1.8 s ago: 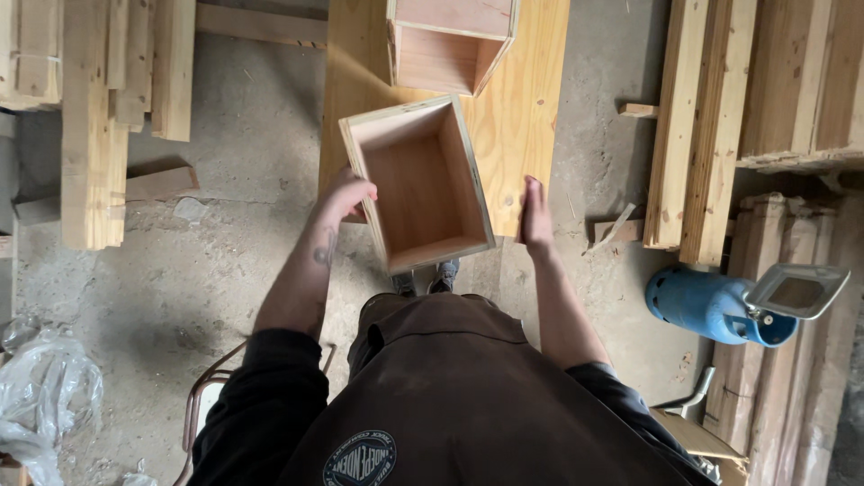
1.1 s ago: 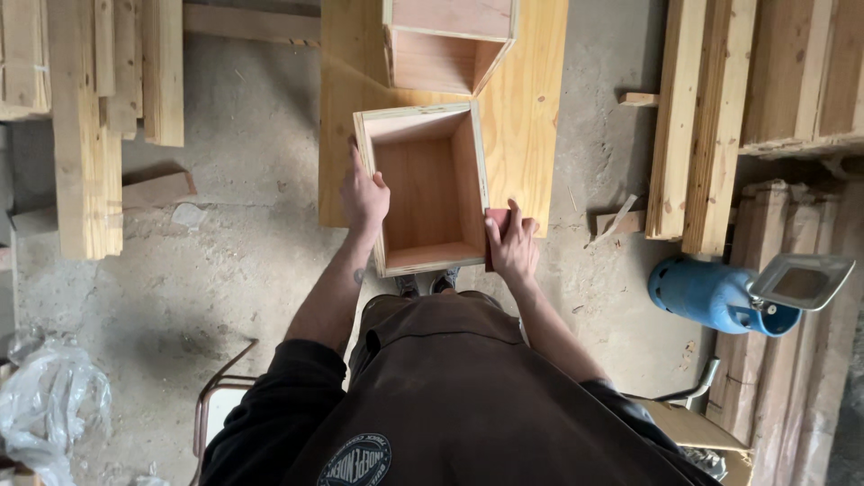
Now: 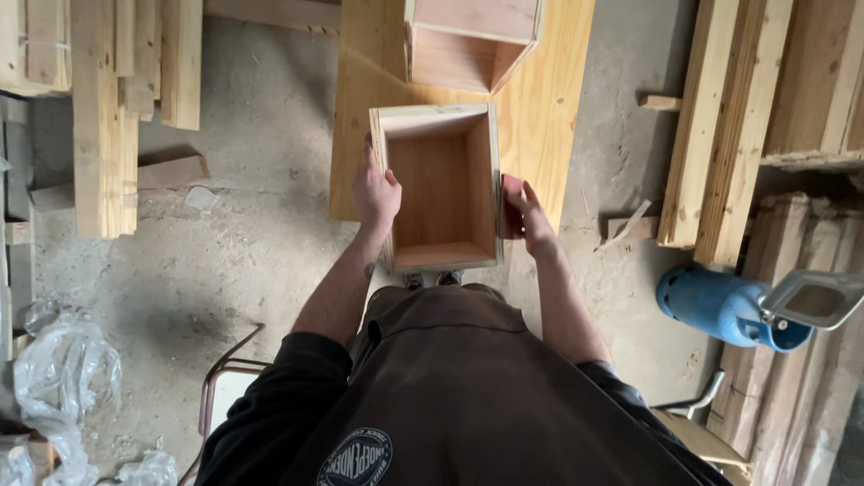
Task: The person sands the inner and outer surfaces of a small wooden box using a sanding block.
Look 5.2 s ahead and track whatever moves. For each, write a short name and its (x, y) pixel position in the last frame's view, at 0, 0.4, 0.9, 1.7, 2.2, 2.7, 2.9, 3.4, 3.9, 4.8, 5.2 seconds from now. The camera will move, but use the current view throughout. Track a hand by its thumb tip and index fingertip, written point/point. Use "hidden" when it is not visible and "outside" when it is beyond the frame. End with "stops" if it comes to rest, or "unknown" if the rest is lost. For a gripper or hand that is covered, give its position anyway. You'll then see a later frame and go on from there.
red sanding block: (512, 205) (508, 207) (531, 147) (551, 180) (515, 245) (506, 209) (507, 165) (505, 245) (507, 144) (535, 229) (527, 283)
left hand: (390, 174)/(367, 138) (392, 176)/(372, 146) (391, 176)/(370, 141) (391, 178)/(369, 144) (393, 174)/(371, 147) (393, 176)/(372, 150) (392, 175)/(371, 148) (393, 175)/(372, 147) (393, 177)/(369, 146) (391, 177)/(366, 142) (497, 225)/(509, 215)
right hand: (508, 192)/(526, 180) (523, 175)/(511, 184) (542, 130)/(531, 144) (571, 159)/(532, 166) (509, 230)/(512, 215) (497, 203)/(509, 185) (519, 151)/(517, 144) (494, 236)/(503, 218) (515, 137)/(512, 137) (539, 205)/(518, 206) (540, 260)/(507, 269)

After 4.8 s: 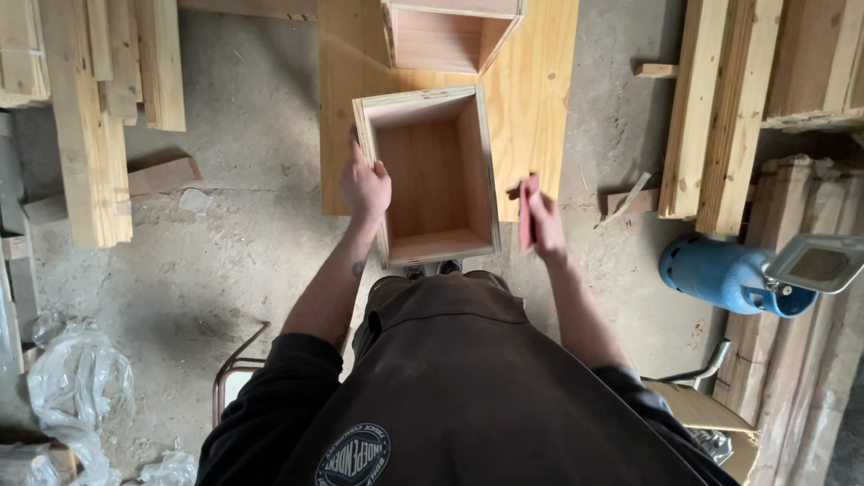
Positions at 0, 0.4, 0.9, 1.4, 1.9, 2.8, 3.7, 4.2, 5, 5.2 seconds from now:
red sanding block: (528, 209) (523, 264) (523, 256) (522, 259) (523, 258) (522, 260) (498, 218) (503, 227) (506, 247) (512, 232)
left hand: (378, 165)/(349, 129) (489, 207)/(501, 196) (502, 206)/(494, 212) (504, 200)/(494, 210) (505, 212)/(501, 208) (392, 197)/(398, 188) (385, 170)/(353, 151) (387, 168)/(365, 155) stops
right hand: (531, 184)/(509, 186) (534, 240)/(502, 251) (545, 235)/(503, 253) (538, 242)/(501, 253) (539, 242)/(502, 250) (535, 240)/(501, 255) (494, 181)/(487, 173) (500, 190)/(491, 184) (518, 262)/(514, 231) (519, 247)/(526, 222)

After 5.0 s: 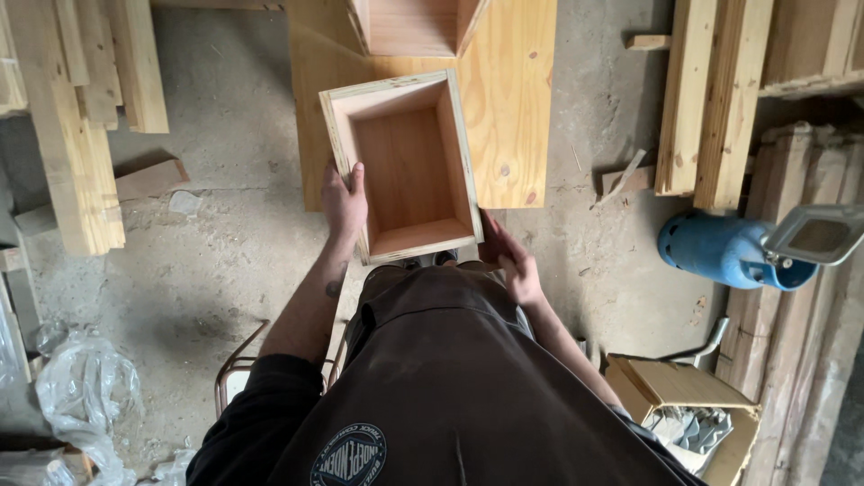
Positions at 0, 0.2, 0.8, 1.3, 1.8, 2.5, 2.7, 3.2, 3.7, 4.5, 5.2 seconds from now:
red sanding block: (490, 238) (497, 222) (485, 233) (486, 231) (501, 205) (489, 224) (482, 191) (485, 215) (482, 198) (479, 196) (498, 213)
right hand: (503, 253)/(498, 221) (504, 237)/(511, 211) (487, 241)/(484, 208) (489, 238)/(480, 207) (506, 205)/(500, 185) (495, 231)/(486, 202) (486, 194)/(477, 164) (484, 223)/(478, 195) (487, 203)/(482, 174) (486, 204)/(482, 174) (504, 200)/(502, 177)

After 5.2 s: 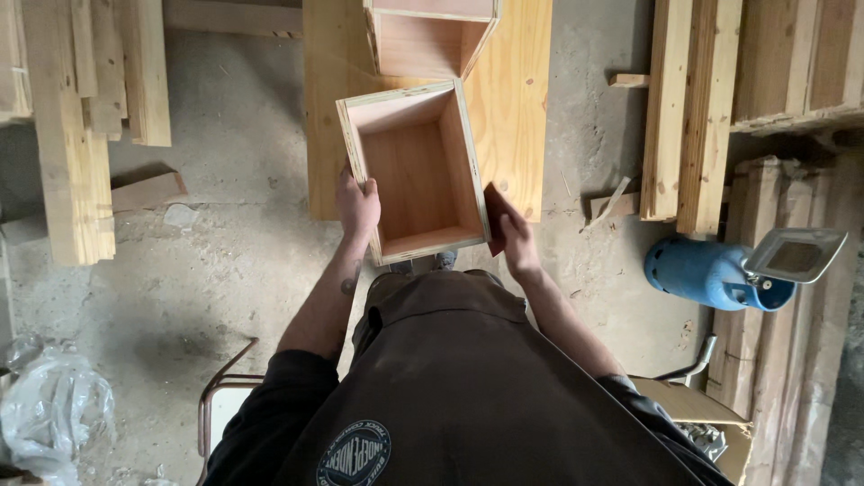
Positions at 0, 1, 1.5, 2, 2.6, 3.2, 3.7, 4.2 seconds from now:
open-top plywood box: (414, 170) (409, 171) (428, 165) (443, 151) (445, 164) (438, 171) stops
red sanding block: (497, 217) (499, 245) (569, 174) (528, 95) (487, 119) (439, 122) (429, 128) (448, 131)
left hand: (369, 180)/(350, 155) (367, 186)/(345, 158) (417, 207)/(385, 219) (362, 169)/(309, 161) (381, 180)/(370, 181) (375, 201)/(359, 178) (375, 206)/(359, 177) (374, 210)/(356, 171)
right hand: (503, 205)/(501, 184) (516, 232)/(512, 226) (573, 180)/(589, 151) (517, 123)/(524, 83) (461, 129)/(467, 95) (426, 143)/(412, 105) (416, 149)/(405, 109) (431, 146)/(430, 101)

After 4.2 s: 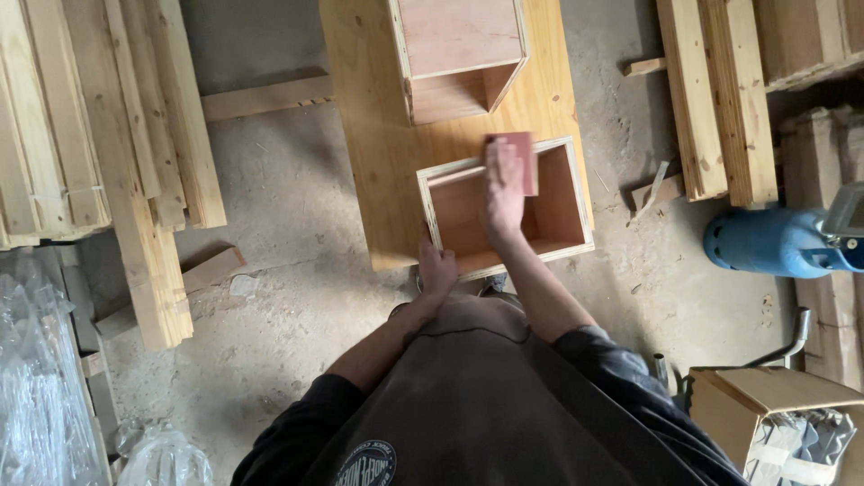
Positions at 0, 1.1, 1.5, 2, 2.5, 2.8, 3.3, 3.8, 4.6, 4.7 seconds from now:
red sanding block: (510, 165) (496, 210) (494, 162) (513, 162) (485, 161) (512, 155) (525, 150) (532, 148) (463, 165) (479, 160)
left hand: (447, 253)/(422, 220) (475, 205)/(491, 203) (486, 183)/(497, 142) (506, 166)/(524, 154) (484, 174)/(502, 155) (508, 167)/(530, 150) (521, 162)/(541, 142) (532, 159)/(548, 138) (458, 172)/(477, 155) (472, 166)/(487, 149)
right hand: (494, 182)/(489, 142) (492, 224)/(511, 192) (561, 231)/(608, 210) (554, 237)/(616, 217) (556, 236)/(610, 214) stops

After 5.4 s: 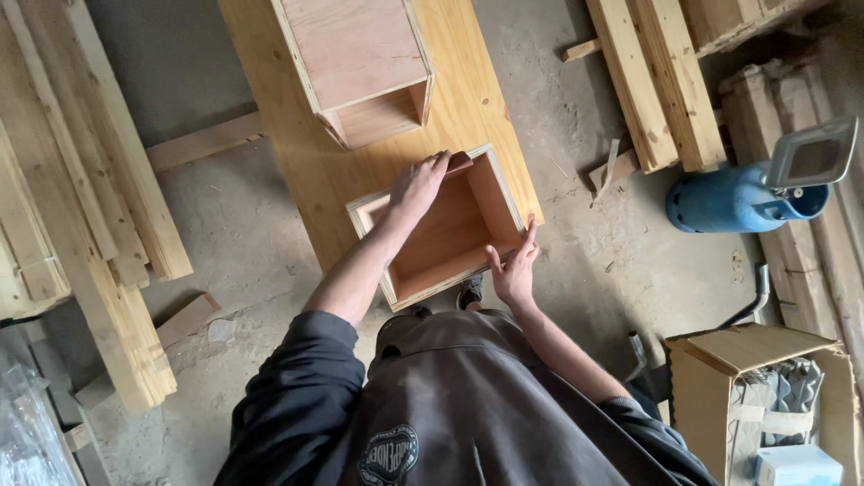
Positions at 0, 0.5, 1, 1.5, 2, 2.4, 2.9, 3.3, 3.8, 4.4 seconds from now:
red sanding block: (448, 166) (394, 189) (459, 243) (439, 167) (383, 192) (414, 174) (438, 157) (466, 149) (433, 158) (414, 169)
left hand: (434, 167)/(449, 153) (383, 195)/(396, 172) (458, 240)/(457, 247) (385, 265)/(349, 259) (379, 269)/(346, 249) (376, 261)/(351, 243) (377, 260)/(354, 241) (378, 259)/(363, 246) (376, 260)/(355, 240) (376, 263)/(349, 234)
right hand: (483, 244)/(537, 216) (482, 249)/(537, 221) (475, 238)/(463, 223) (450, 180)/(418, 149) (388, 202)/(355, 188) (416, 186)/(391, 167) (440, 166)/(418, 150) (464, 155)/(444, 141) (434, 165)/(415, 154) (420, 180)/(395, 164)

